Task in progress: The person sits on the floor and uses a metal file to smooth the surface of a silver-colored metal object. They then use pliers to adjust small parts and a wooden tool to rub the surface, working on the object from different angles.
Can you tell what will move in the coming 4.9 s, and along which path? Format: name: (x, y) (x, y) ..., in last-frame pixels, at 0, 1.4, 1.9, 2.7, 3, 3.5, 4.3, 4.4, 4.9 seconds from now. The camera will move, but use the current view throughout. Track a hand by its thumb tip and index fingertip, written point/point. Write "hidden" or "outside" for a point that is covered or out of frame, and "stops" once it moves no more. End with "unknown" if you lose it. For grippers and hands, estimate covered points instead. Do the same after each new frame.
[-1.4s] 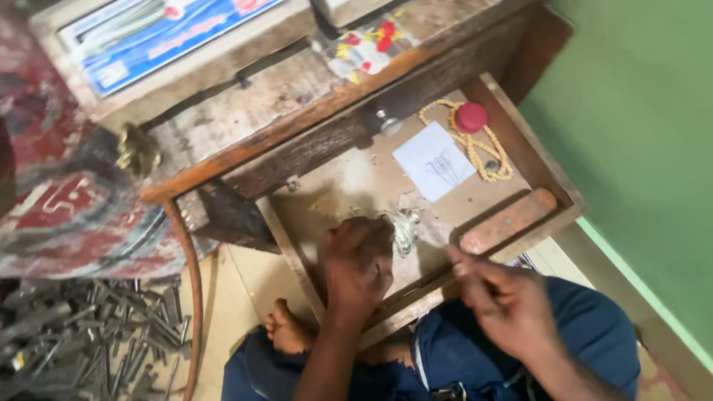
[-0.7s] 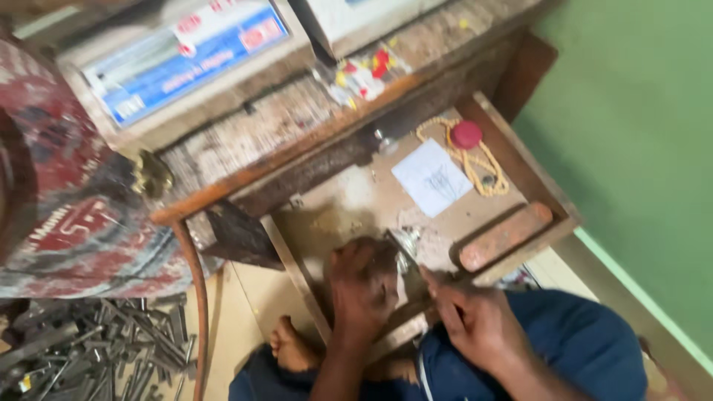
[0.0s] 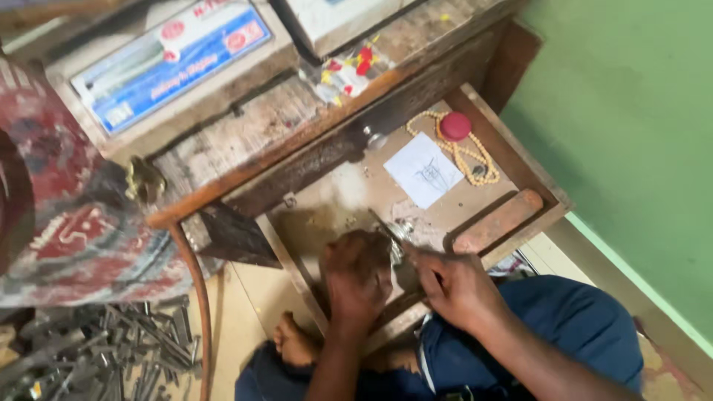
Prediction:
thin metal file: (392, 234) (397, 243) (397, 239) (403, 248) stops
left hand: (390, 266)/(387, 244) (385, 259)/(387, 247) stops

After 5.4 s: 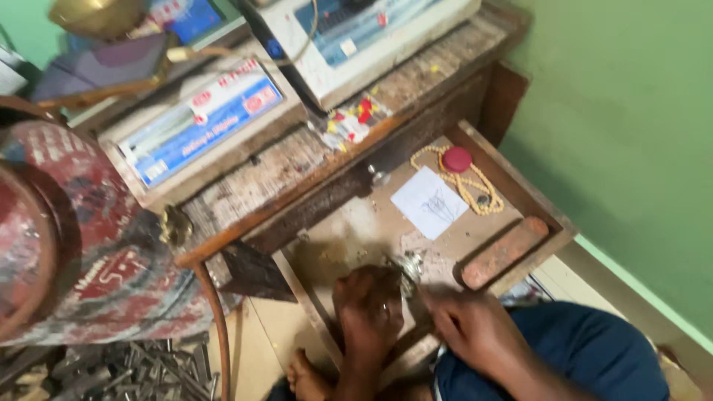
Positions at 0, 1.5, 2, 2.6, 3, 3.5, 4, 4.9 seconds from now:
right hand: (433, 312)/(425, 298) (436, 315)/(421, 296) (433, 313)/(417, 296) (433, 317)/(430, 308) (435, 316)/(436, 312) (433, 311)/(428, 301) (433, 312)/(422, 295) (436, 313)/(423, 291)

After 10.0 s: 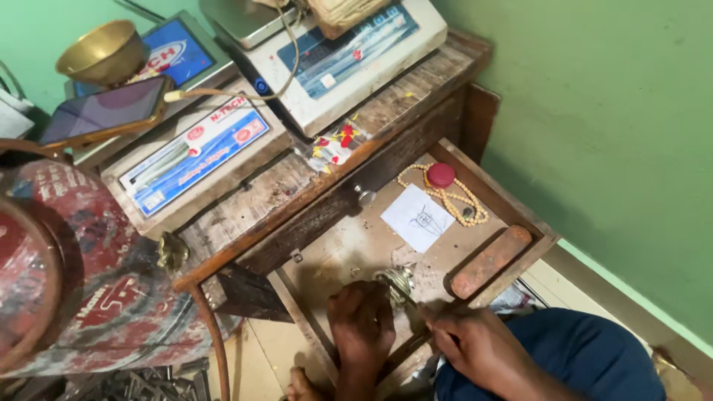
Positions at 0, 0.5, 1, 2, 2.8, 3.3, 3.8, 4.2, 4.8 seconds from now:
ornate silver crown-shaped ornament: (396, 287) (398, 287) (398, 288) (397, 288) (391, 293) (391, 300) (326, 283) (341, 257) (376, 299)
thin metal file: (405, 296) (406, 294) (403, 293) (398, 284) (456, 227) (427, 224) (429, 226) (431, 228) (449, 233)
left hand: (381, 299)/(386, 290) (383, 300)/(387, 290) (384, 300)/(389, 291) (383, 299)/(386, 289) (398, 311)/(374, 269) (400, 333)/(365, 259) (366, 286)/(355, 270) (361, 287)/(312, 235) (413, 337)/(325, 282)
right hand: (431, 327)/(415, 310) (433, 323)/(418, 313) (430, 325)/(417, 304) (437, 329)/(415, 301) (478, 254)/(470, 233) (452, 237)/(440, 230) (446, 233)/(447, 228) (449, 249)/(438, 235) (372, 299)/(367, 251)

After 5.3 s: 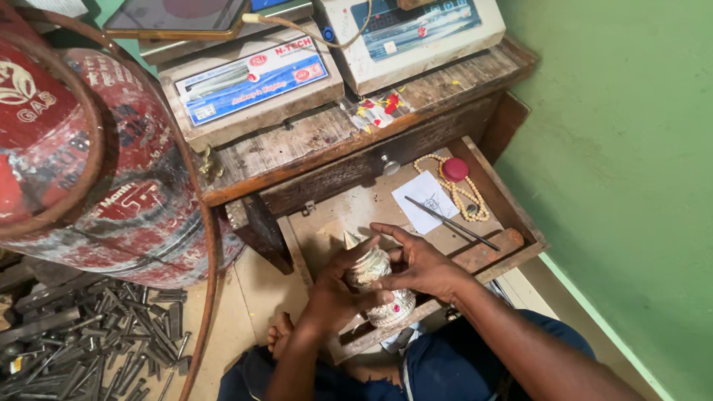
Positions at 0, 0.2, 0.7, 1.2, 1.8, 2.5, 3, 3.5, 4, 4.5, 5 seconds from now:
left hand: (390, 297)/(376, 238) (386, 296)/(375, 250) (386, 277)/(361, 244) (384, 285)/(364, 252) (372, 291)/(366, 253) (375, 294)/(368, 257) (374, 293)/(368, 257) (373, 294)/(368, 258) (372, 290)/(370, 257) (376, 274)/(378, 257) (372, 278)/(372, 257)
right hand: (376, 288)/(368, 227) (397, 279)/(384, 235) (485, 210)/(462, 199) (478, 212)/(468, 207) (497, 213)/(493, 204) (473, 216)/(467, 215) (468, 218)/(461, 215) (462, 211)/(464, 207) (454, 251)/(447, 247) (433, 275)/(426, 269) (460, 270)/(452, 260)

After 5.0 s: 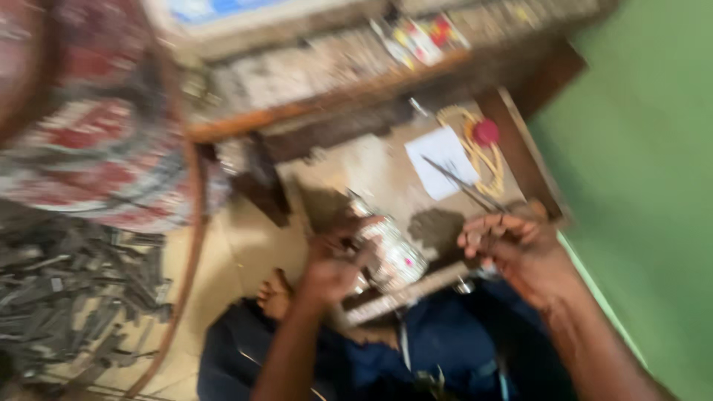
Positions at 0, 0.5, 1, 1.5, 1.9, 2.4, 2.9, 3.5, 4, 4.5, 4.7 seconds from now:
blue-handled pliers: (521, 353) (521, 353) (524, 369) (502, 381) (515, 382) (421, 251) (396, 241) (398, 234) (395, 233) stops
left hand: (379, 240)/(380, 217) (371, 248)/(374, 222) (370, 245)/(371, 219) (387, 238)/(389, 214) (391, 239)/(392, 212) (391, 236)/(393, 209) (395, 237)/(396, 211) stops
right hand: (475, 239)/(468, 228) (549, 383)/(544, 369) outside/(518, 383) (515, 387)/(519, 378) (554, 358)/(538, 355) (480, 253)/(489, 243) (463, 243)/(477, 231) (486, 241)/(476, 219) (496, 230)/(465, 212) (492, 225)/(453, 200) (497, 225)/(457, 206)

